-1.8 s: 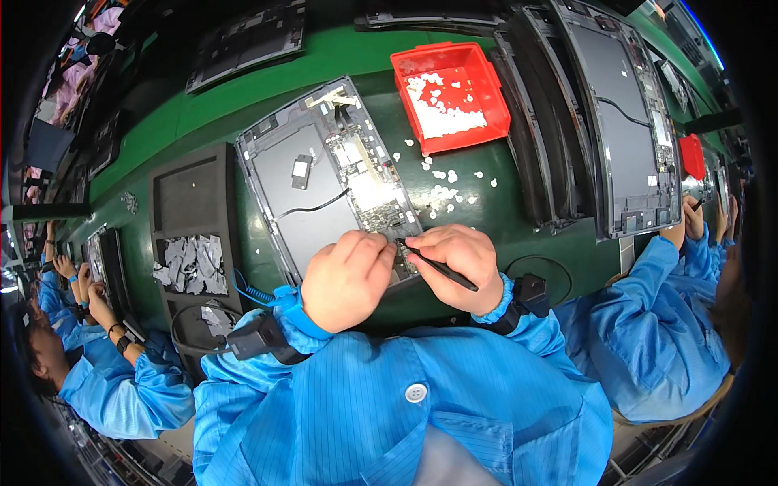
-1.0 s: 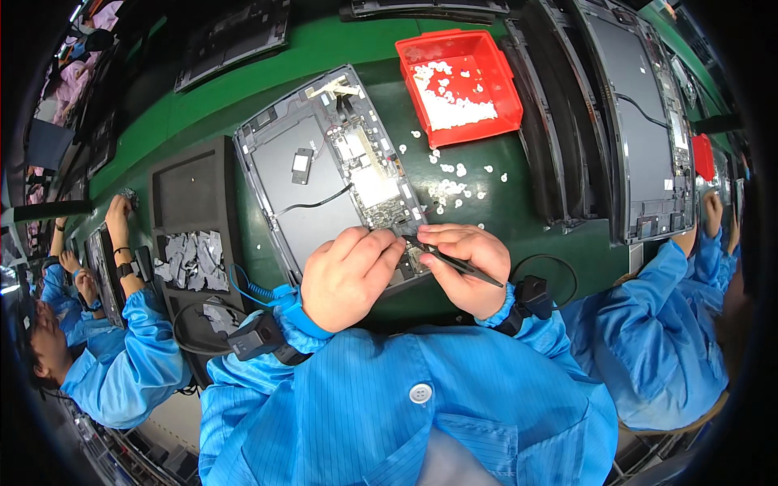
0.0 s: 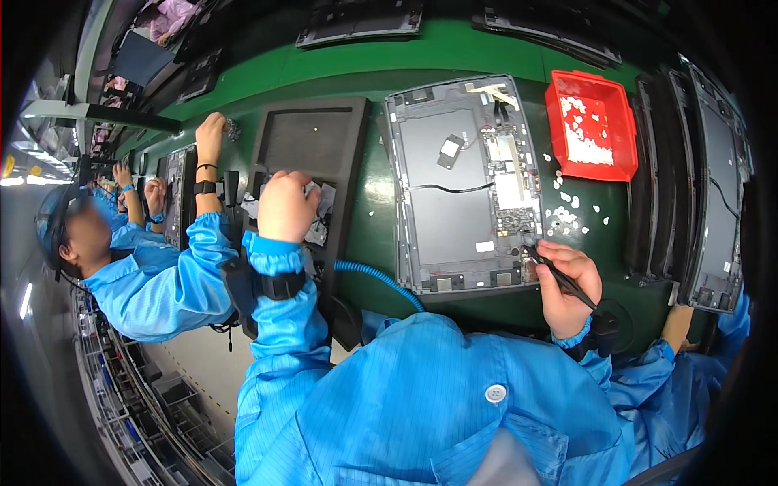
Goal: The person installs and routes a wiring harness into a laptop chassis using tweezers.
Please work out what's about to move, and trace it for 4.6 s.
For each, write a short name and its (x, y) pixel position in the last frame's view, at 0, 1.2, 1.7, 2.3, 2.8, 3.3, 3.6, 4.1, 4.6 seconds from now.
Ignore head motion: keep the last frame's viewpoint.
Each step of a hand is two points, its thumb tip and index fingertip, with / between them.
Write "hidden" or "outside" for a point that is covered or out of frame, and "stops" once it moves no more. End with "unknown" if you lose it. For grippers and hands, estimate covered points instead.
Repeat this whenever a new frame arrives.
black tweezers: (560, 277) (548, 176) (563, 170) (563, 173) (564, 174) (564, 176) (563, 177) (546, 188) (545, 186)
small gray wired module: hidden (483, 82) (485, 94) (483, 95) (490, 99) (488, 100) (487, 99) (488, 103) (495, 102)
left hand: (318, 193)/(312, 180) (486, 85)/(489, 72) (490, 97)/(490, 87) (488, 96)/(488, 86) (492, 107)/(483, 91) (491, 109)/(482, 94) (491, 108)/(481, 92) (496, 134)/(482, 76) (501, 138)/(491, 81)
right hand: (539, 264)/(558, 267) (523, 165)/(542, 164) (539, 166)/(559, 162) (539, 167)/(555, 165) (540, 157)/(553, 171) (540, 160)/(551, 170) (538, 157)/(551, 169) (527, 168)/(545, 178) (525, 163)/(543, 174)

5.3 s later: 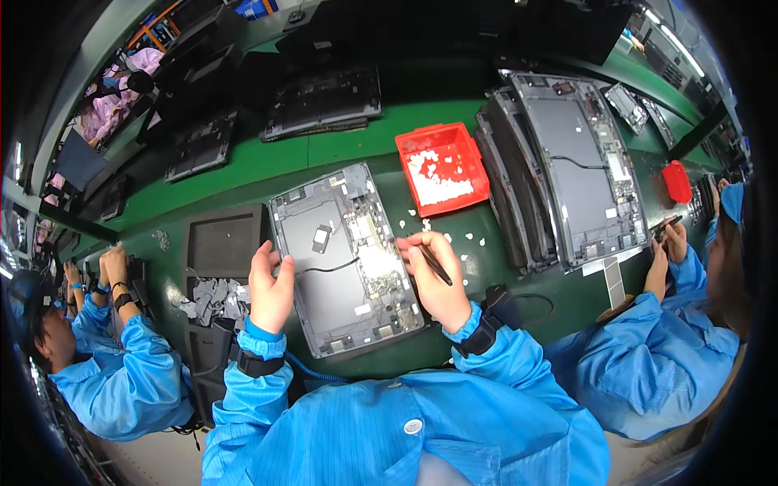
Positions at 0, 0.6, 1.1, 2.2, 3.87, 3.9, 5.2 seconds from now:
black tweezers: (434, 264) (485, 239) (478, 250) (480, 248) (447, 289) (439, 296) hidden
gray laptop chassis: (345, 259) (333, 106) (423, 83) (321, 114) stops
gray laptop chassis: (322, 100) (322, 100) (322, 100) (294, 102) hidden hidden hidden
left hand: (285, 258)/(270, 241) (252, 108)/(262, 109) (404, 89)/(400, 94) (241, 114)/(243, 122) (387, 293)/(394, 284) (386, 294)/(392, 285) (388, 302)/(391, 295)
right hand: (409, 251)/(408, 243) (471, 218)/(463, 207) (462, 229)/(460, 215) (464, 226)/(460, 214) (427, 280)/(427, 278) (422, 285)/(423, 281) (442, 190)/(453, 183)

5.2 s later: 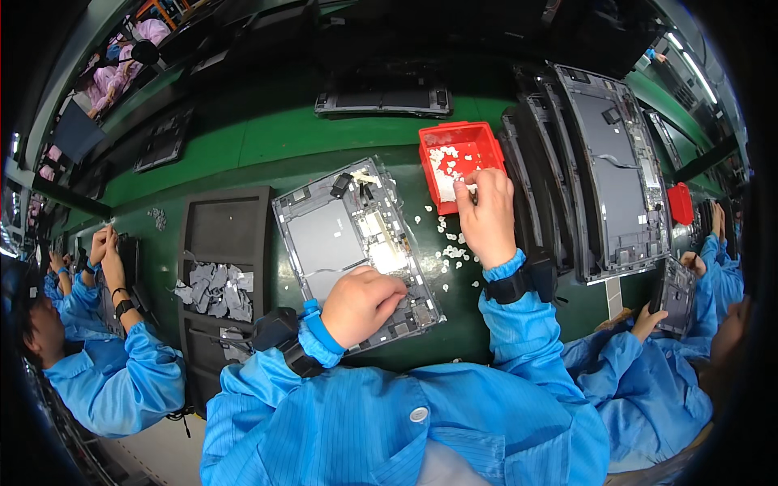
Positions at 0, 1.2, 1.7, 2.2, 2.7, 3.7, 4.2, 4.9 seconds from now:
black tweezers: hidden (449, 311) (444, 319) (449, 316) (462, 306) (481, 283) (484, 271) (425, 243)
small gray wired module: hidden hidden hidden hidden hidden hidden (191, 296) (341, 178)
left hand: (397, 298)/(401, 291) (390, 314)/(400, 302) (387, 320)/(400, 302) (389, 321)/(405, 300) (386, 322)/(404, 297) (223, 302)/(217, 294) (188, 296)/(186, 297) (339, 185)/(345, 172)
right hand: (460, 187)/(472, 181) (423, 311)/(439, 305) (422, 314)/(435, 308) (425, 314)/(439, 309) (435, 306)/(450, 301) (467, 275)/(465, 270) (469, 264)/(464, 259) (401, 239)/(411, 226)

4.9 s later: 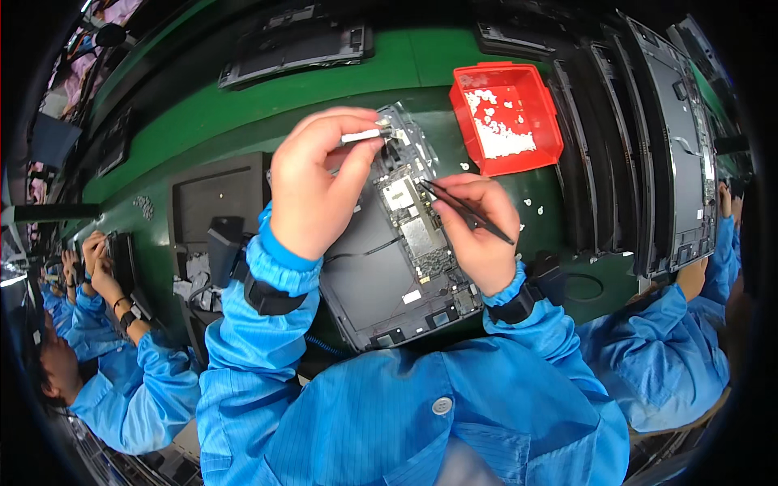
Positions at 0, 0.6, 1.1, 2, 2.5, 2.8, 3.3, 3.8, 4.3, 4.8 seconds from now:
black tweezers: (468, 213) (481, 191) (474, 188) (480, 187) (473, 204) (463, 218) (461, 213) (478, 251) (481, 244) hidden
gray laptop chassis: (383, 243) (383, 243) (383, 243) (383, 243) (383, 243) (383, 243) (383, 243) (375, 238) (371, 227) (308, 59)
gray laptop chassis: (525, 34) (525, 34) (525, 34) (525, 34) (525, 34) (525, 34) (525, 34) (525, 34) (525, 34) (437, 5)
small gray wired module: (361, 135) (373, 133) (375, 137) (381, 139) (378, 139) (379, 144) (385, 141) (377, 135) (396, 111) hidden
left hand: (360, 145)/(366, 127) (379, 141)/(368, 118) (380, 144)/(372, 121) (386, 146)/(372, 129) (385, 148)/(369, 131) (394, 164)/(367, 129) (395, 176)/(372, 119) (326, 279)/(295, 244) (293, 221)/(294, 207) (267, 77)/(277, 65)
right hand: (438, 206)/(452, 192) (452, 191)/(466, 179) (455, 186)/(462, 178) (450, 183)/(461, 176) (441, 192)/(455, 188) (434, 202)/(449, 199) (433, 201)/(449, 195) (455, 240)/(460, 232) (452, 228)/(454, 219) outside

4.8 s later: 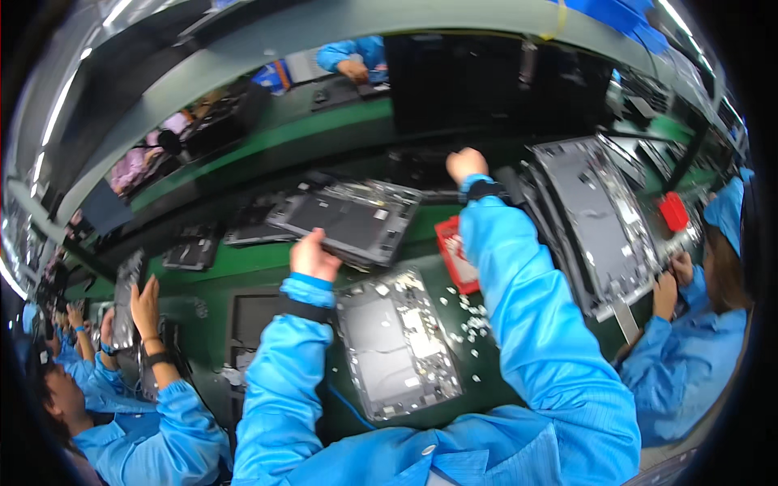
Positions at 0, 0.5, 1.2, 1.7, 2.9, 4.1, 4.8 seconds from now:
black tweezers: hidden hidden hidden hidden (463, 366) (513, 331) (481, 358)
gray laptop chassis: (348, 219) (359, 228) (363, 198) (369, 217) stops
gray laptop chassis: (432, 170) (431, 172) (391, 143) (397, 299) (400, 319) stops
left hand: (319, 228)/(324, 220) (351, 240)/(343, 240) (347, 189)/(359, 194) (337, 279)/(339, 278) (435, 361)/(434, 353) (429, 361)/(435, 353) unknown
right hand: (454, 156)/(454, 160) (466, 171)/(475, 172) (441, 132)/(442, 139) (407, 350)/(404, 351) (448, 359)/(448, 354) (483, 339)/(493, 327) (454, 366)/(467, 354)

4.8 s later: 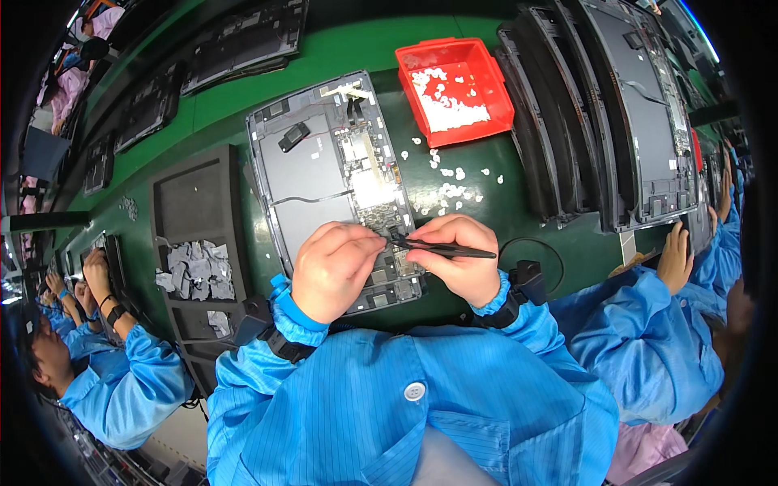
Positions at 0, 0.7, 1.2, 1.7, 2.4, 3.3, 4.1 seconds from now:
black tweezers: (446, 248) (440, 266) (436, 276) (443, 270) (458, 255) (438, 271) (439, 272)
small gray wired module: hidden hidden hidden hidden hidden (178, 272) (203, 230)
right hand: (409, 257)/(426, 241) (405, 259)/(423, 253) (403, 260)/(419, 256) (407, 263)/(426, 255) (421, 255)/(436, 244) (407, 263)/(428, 258) (407, 267)/(430, 261)

